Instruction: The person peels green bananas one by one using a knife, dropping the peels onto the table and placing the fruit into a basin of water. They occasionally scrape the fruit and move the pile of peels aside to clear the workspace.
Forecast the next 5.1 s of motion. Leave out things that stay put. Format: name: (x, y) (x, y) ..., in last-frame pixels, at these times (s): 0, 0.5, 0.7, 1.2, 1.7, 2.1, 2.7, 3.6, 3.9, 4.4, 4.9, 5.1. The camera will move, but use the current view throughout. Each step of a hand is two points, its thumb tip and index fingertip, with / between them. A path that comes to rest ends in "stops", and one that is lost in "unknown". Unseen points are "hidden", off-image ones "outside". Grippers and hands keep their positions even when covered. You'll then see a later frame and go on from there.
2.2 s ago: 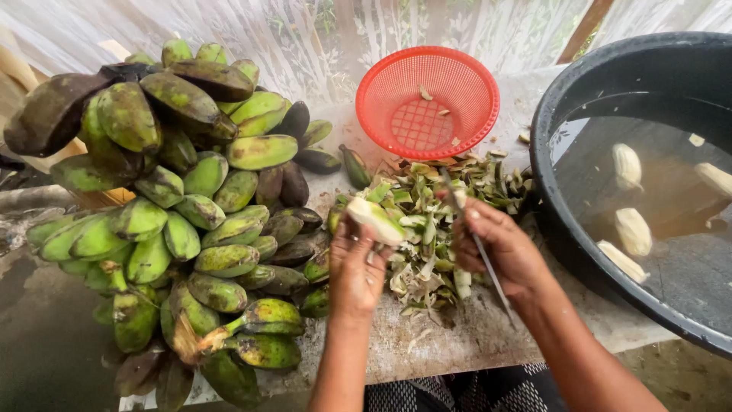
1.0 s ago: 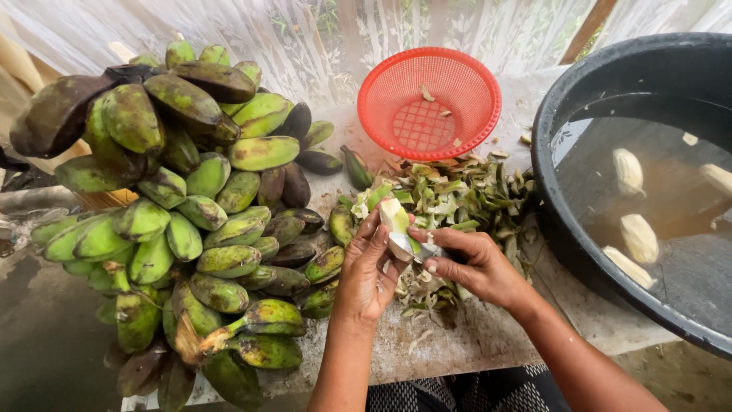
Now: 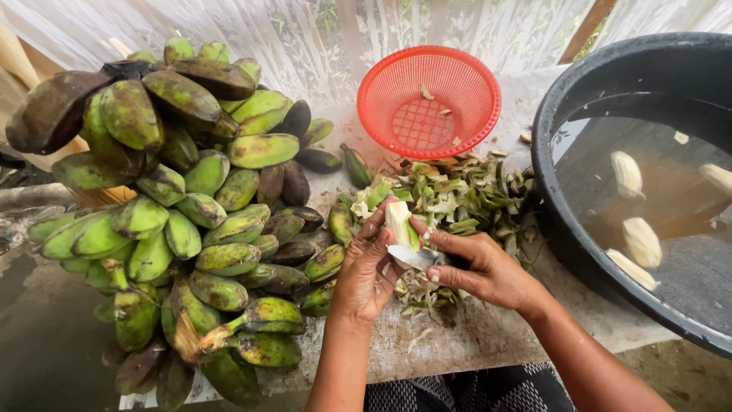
kitchen knife: (423, 260) (478, 241) (478, 232) (464, 235) (442, 232) (422, 262) (436, 239) (437, 247) (433, 255) (443, 255) (458, 222) (458, 222)
mostly peeled pale banana: (400, 229) (402, 238) (396, 229) (394, 228) (400, 228) (407, 225) (409, 226) (411, 226) (413, 226) (413, 220) (416, 227) (417, 229)
left hand: (386, 232)/(391, 202) (385, 237)/(396, 208) (377, 226)/(389, 199) (370, 218)/(392, 196) (383, 215)/(400, 199) (388, 212)/(401, 192) (392, 219)/(400, 195) (397, 218)/(400, 193) (396, 217)/(399, 192) (395, 220)/(396, 193) (396, 218)/(412, 199) (398, 219)/(414, 201)
right hand: (427, 277)/(413, 220) (472, 214)/(463, 212) (468, 209)/(457, 199) (462, 233)/(434, 217) (438, 232)/(443, 244) (422, 263)/(429, 266) (435, 245)/(445, 257) (436, 253)/(452, 254) (436, 266)/(451, 263) (444, 267)/(462, 264) (453, 216)/(452, 236) (451, 217)/(449, 235)

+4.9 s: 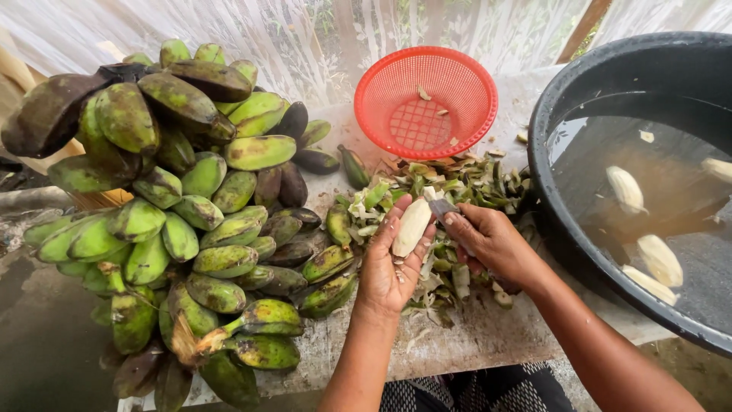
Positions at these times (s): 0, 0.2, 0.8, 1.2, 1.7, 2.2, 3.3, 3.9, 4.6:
kitchen knife: (453, 222) (453, 222) (460, 235) (454, 222) (443, 231) (439, 231) (422, 266) (423, 266) (450, 215)
right hand: (448, 216)/(448, 236) (446, 218)/(444, 235) (450, 223)/(445, 241) (452, 221)/(455, 235) (443, 234)/(435, 239) (440, 237)/(437, 249) (417, 272)/(437, 275) (414, 272)/(431, 273) (442, 222)/(437, 234)

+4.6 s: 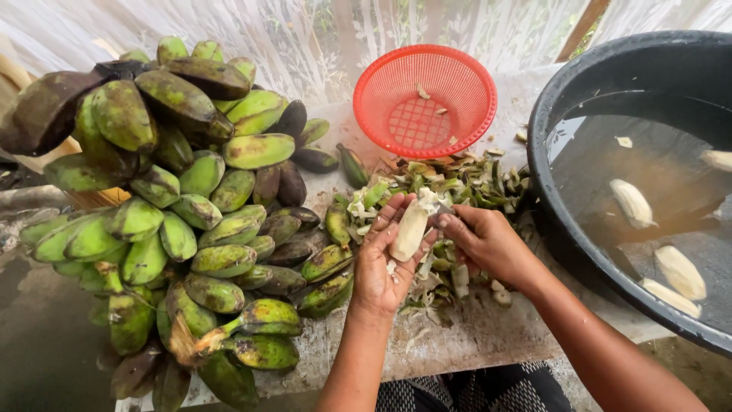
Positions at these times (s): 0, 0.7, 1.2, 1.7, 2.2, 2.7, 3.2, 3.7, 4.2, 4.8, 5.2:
kitchen knife: (451, 213) (450, 214) (451, 217) (428, 262) (425, 237) (426, 245) (446, 216) (450, 229) (445, 256) (456, 202) (450, 211)
mostly peeled pale banana: (409, 230) (411, 230) (413, 230) (406, 224) (400, 232) (402, 233) (405, 240) (399, 236) (391, 216) (410, 241) (405, 244)
left hand: (394, 225)/(401, 195) (397, 224)/(402, 197) (400, 226)/(406, 200) (391, 214)/(399, 191) (384, 211)/(398, 195) (389, 209)/(403, 195) (392, 217)/(408, 203) (387, 214)/(401, 196) (379, 196)/(390, 185) (398, 220)/(413, 208) (394, 220)/(412, 208)
right hand: (442, 220)/(437, 232) (442, 222)/(452, 242) (444, 226)/(452, 241) (425, 269)/(430, 279) (419, 246)/(432, 255) (417, 253)/(432, 267) (437, 222)/(447, 238) (454, 236)/(449, 255) (450, 263)/(448, 278) (458, 213)/(455, 173) (454, 223)/(450, 186)

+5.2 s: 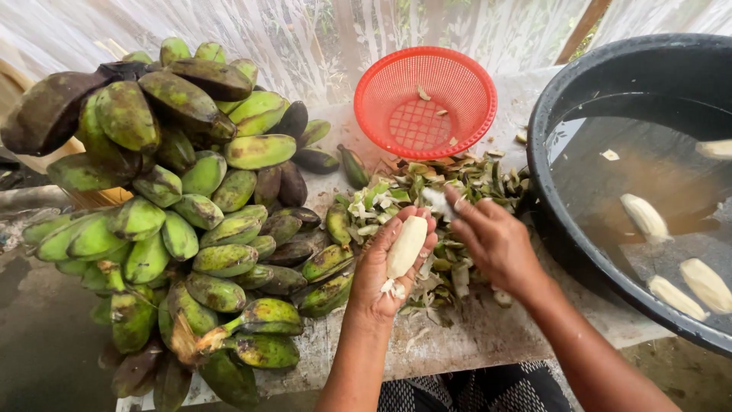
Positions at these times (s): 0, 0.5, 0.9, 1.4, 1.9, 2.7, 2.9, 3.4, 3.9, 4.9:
kitchen knife: (451, 213) (429, 253) (428, 271) (438, 239) (436, 242) (417, 284) (415, 280) (443, 232) (439, 236) (451, 259)
mostly peeled pale banana: (406, 246) (403, 247) (399, 246) (397, 253) (393, 252) (392, 244) (390, 242) (395, 251) (395, 251) (401, 245)
left hand: (395, 222)/(413, 210) (393, 222)/(392, 202) (386, 225)/(391, 199) (391, 228)/(395, 209) (383, 227)/(394, 217) (385, 222)/(393, 212) (383, 219)/(390, 209) (383, 230)/(398, 214) (382, 233)/(396, 214) (384, 222)/(387, 197)
right hand: (455, 226)/(450, 189) (437, 266)/(421, 232) (433, 283)/(415, 246) (444, 254)/(434, 221) (447, 256)/(432, 218) (429, 297)/(405, 262) (420, 290)/(401, 256) (448, 243)/(440, 209) (444, 252)/(434, 215) (441, 252)/(424, 241)

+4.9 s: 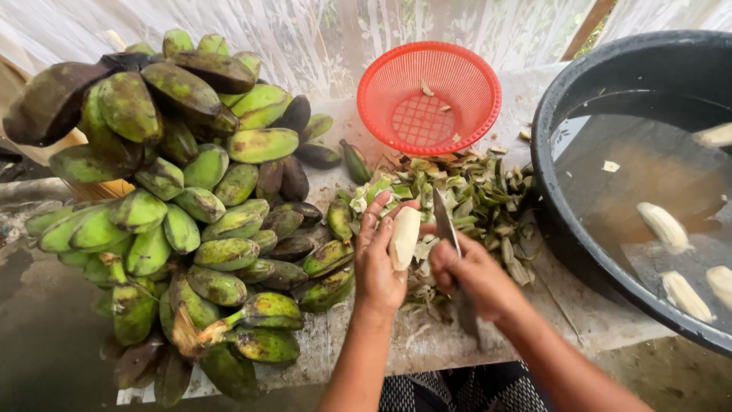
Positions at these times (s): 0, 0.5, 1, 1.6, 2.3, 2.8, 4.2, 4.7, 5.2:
kitchen knife: (453, 254) (574, 237) (475, 251) (431, 233) (470, 234) (459, 219) (486, 213) (435, 256) (439, 242)
mostly peeled pale banana: (404, 238) (635, 134) (603, 111) stops
small green banana: (340, 220) (342, 218) (342, 209) (396, 221) (406, 213) (391, 211) (381, 218) (396, 214) (396, 219)
left hand: (386, 216)/(390, 191) (345, 225)/(325, 199) (351, 220)/(318, 188) (415, 235)/(411, 203) (404, 228)/(390, 204) (383, 218)/(377, 204) (365, 219)/(368, 192) (375, 212)/(388, 190) (390, 217)/(391, 191)
right hand: (443, 247)/(426, 236) (609, 179)/(582, 148) (482, 221)/(439, 222) (434, 252)/(428, 205) (475, 211)/(454, 209) (455, 226)/(446, 190) (487, 198)/(478, 161) (423, 274)/(418, 207) (430, 257)/(419, 220)

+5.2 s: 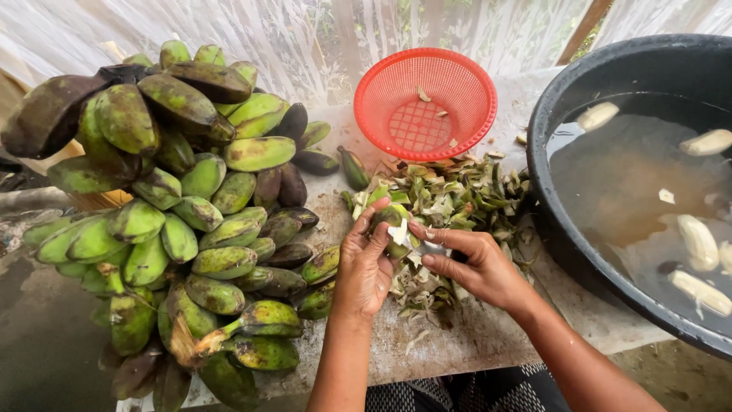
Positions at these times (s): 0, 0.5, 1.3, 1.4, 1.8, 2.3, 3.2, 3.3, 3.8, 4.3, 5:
kitchen knife: (435, 250) (431, 232) (470, 213) (463, 202) (423, 239) (436, 225) (424, 251) (424, 249) (447, 264) (454, 261) (428, 259)
small green banana: (391, 227) (398, 212) (386, 209) (387, 210) (393, 210) (412, 234) (399, 224) (399, 223) (407, 221) (414, 219) (401, 223)
left hand: (386, 225)/(387, 199) (390, 215)/(391, 192) (369, 215)/(372, 188) (371, 211)/(373, 185) (379, 211)/(379, 188) (399, 231)/(406, 206) (387, 229)/(392, 197) (388, 229)/(392, 198) (398, 230)/(390, 199) (426, 235)/(421, 205) (387, 219)/(398, 198)
right hand: (426, 264)/(415, 227) (427, 248)/(421, 201) (461, 200)/(455, 192) (457, 206)/(457, 203) (418, 255)/(422, 201) (434, 237)/(424, 203) (426, 265)/(417, 232) (424, 263)/(417, 230) (445, 235)/(425, 222) (452, 234)/(441, 227) (429, 276)/(421, 222)

